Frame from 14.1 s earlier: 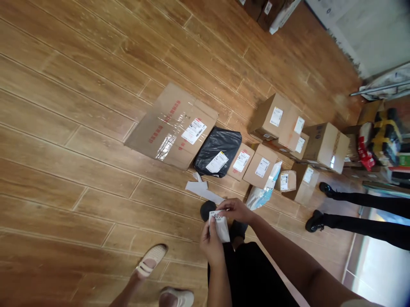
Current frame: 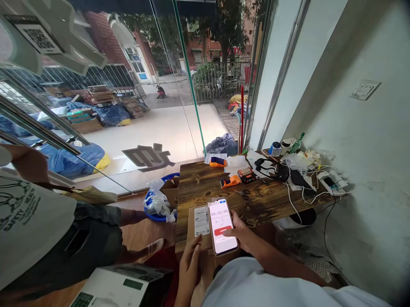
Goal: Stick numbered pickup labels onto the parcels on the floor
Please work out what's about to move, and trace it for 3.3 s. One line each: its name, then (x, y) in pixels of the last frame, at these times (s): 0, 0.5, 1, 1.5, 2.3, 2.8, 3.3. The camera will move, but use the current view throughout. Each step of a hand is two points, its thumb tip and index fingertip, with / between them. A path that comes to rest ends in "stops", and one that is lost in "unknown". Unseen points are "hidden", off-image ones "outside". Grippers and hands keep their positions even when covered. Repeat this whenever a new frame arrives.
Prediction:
smartphone: (222, 226) (221, 223) (222, 227) (222, 230) (224, 234) (223, 234) (228, 234)
left hand: (198, 245)/(201, 236) (197, 232)/(210, 221) (196, 234)/(212, 226) (196, 235)/(212, 228) (196, 239)/(211, 232) (196, 240)/(211, 233) (211, 247)/(198, 235)
right hand: (225, 236)/(224, 212) (221, 254)/(225, 207) (224, 232)/(226, 210) (223, 231)/(224, 213) (226, 226)/(222, 220) (227, 232)/(223, 218) (232, 225)/(228, 220)

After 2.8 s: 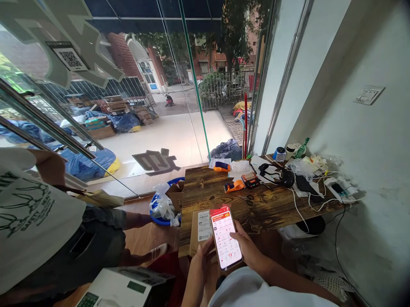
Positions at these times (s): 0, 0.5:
left hand: (199, 242)/(214, 237) (213, 252)/(202, 239)

